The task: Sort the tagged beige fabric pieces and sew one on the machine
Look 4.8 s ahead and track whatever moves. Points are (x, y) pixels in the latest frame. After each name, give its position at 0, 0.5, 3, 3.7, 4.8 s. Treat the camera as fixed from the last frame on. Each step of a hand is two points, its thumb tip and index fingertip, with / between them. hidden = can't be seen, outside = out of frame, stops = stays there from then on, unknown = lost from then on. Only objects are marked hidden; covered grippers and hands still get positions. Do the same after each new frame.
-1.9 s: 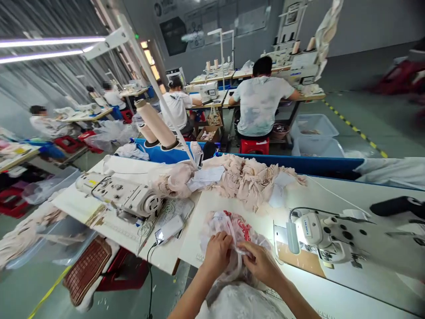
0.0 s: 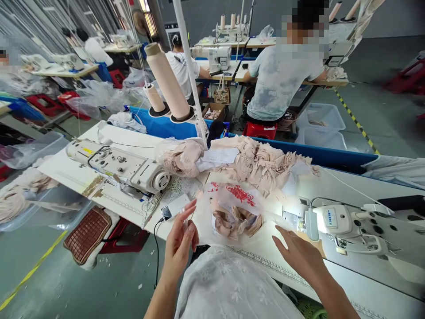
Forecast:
translucent plastic bag with red print: (232, 213) (228, 210) (231, 220) (230, 211) (242, 220)
left hand: (192, 225)/(194, 207) (193, 217)/(198, 202) (213, 244)/(202, 219) unknown
right hand: (277, 235)/(274, 228) (253, 207)/(245, 200) (249, 225)/(243, 220) (251, 206)/(248, 194) (261, 207)/(256, 196)

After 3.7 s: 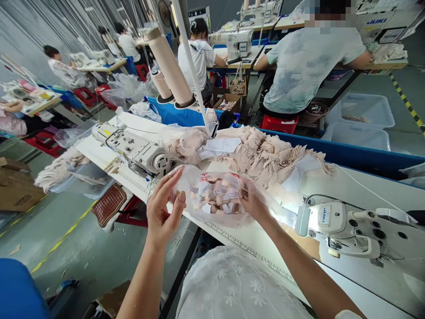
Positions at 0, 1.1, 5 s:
right hand: (242, 195)/(241, 183) (248, 195)/(246, 185) (239, 197)/(242, 195)

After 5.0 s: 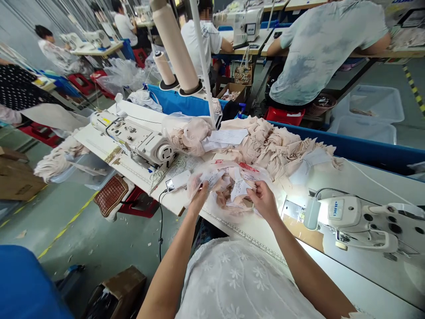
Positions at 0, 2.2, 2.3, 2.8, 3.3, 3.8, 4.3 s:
translucent plastic bag with red print: (231, 186) (236, 204) (235, 204) (239, 204) (235, 211) (249, 160) (244, 190)
tagged beige fabric bundle: hidden (225, 206) (223, 208) (214, 185) (223, 187) (220, 163) (218, 206)
right hand: (248, 189)/(250, 187) (244, 196)/(239, 194) (247, 203)/(242, 202) (259, 214)/(253, 214) (254, 185)/(255, 187) (291, 146)/(278, 146) (274, 192)/(277, 184)

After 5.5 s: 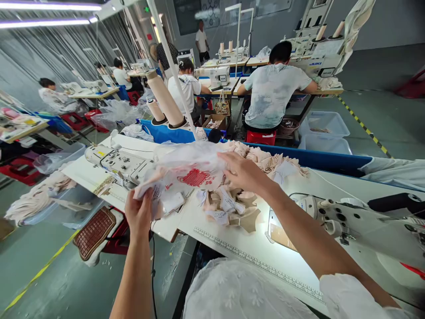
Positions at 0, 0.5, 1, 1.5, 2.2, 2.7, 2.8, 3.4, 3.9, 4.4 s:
translucent plastic bag with red print: (186, 171) (170, 197) stops
tagged beige fabric bundle: (150, 193) (162, 211) (180, 231) (173, 201) (178, 202) (181, 205) (182, 206) (215, 222) (207, 222) (190, 212)
left hand: (151, 190)/(148, 191) (163, 206)/(161, 209) (182, 223)/(177, 223) (174, 200)/(170, 206) (181, 203)/(183, 204) unknown

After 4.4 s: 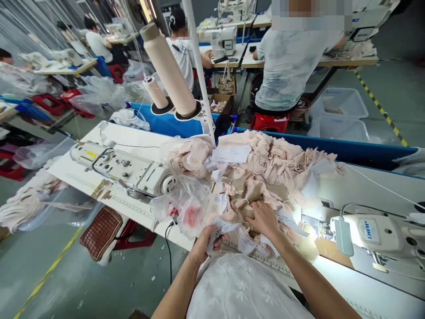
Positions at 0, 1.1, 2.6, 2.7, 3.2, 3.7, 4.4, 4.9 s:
tagged beige fabric bundle: (219, 232) (245, 272) (253, 277) (252, 275) (223, 247) (242, 246) (264, 283) (270, 293)
tagged beige fabric bundle: hidden hidden (272, 196) (272, 196) (269, 196) (277, 194) (254, 247) (263, 267)
left hand: (220, 224)/(225, 237) (247, 279)/(254, 270) (258, 283)/(260, 281) (257, 283)/(261, 276) (228, 251)/(229, 239) (248, 245)/(244, 245) (260, 286)/(262, 268) (274, 303)/(275, 285)
right hand: (249, 216)/(251, 211) (256, 261)/(246, 257) (254, 210)/(257, 203) (248, 203)/(252, 199) (276, 200)/(273, 197) (282, 194)/(288, 196) (263, 270)/(266, 263) (273, 276)/(265, 269)

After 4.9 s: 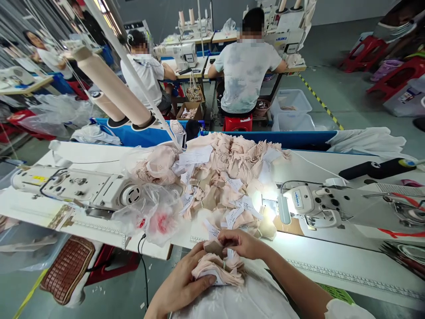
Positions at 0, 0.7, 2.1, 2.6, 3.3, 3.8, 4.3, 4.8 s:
tagged beige fabric bundle: (216, 270) (224, 274) (186, 260) (197, 262) (236, 290) (243, 295) (243, 294) (228, 294)
tagged beige fabric bundle: hidden hidden (231, 224) (235, 225) (223, 256) (239, 270) (236, 273) hidden
left hand: (217, 276)/(223, 262) (222, 278)/(224, 272) (186, 265)/(187, 248) (197, 269)/(196, 249) (236, 304)/(238, 274) (246, 306)/(244, 285) (246, 312)/(241, 283) (229, 304)/(225, 274)
right hand: (221, 255)/(220, 252) (223, 257)/(222, 252) (232, 224)/(230, 217) (236, 221)/(237, 220) (227, 252)/(220, 242) (243, 267)/(233, 265) (238, 272)/(238, 281) (220, 242)/(207, 246)

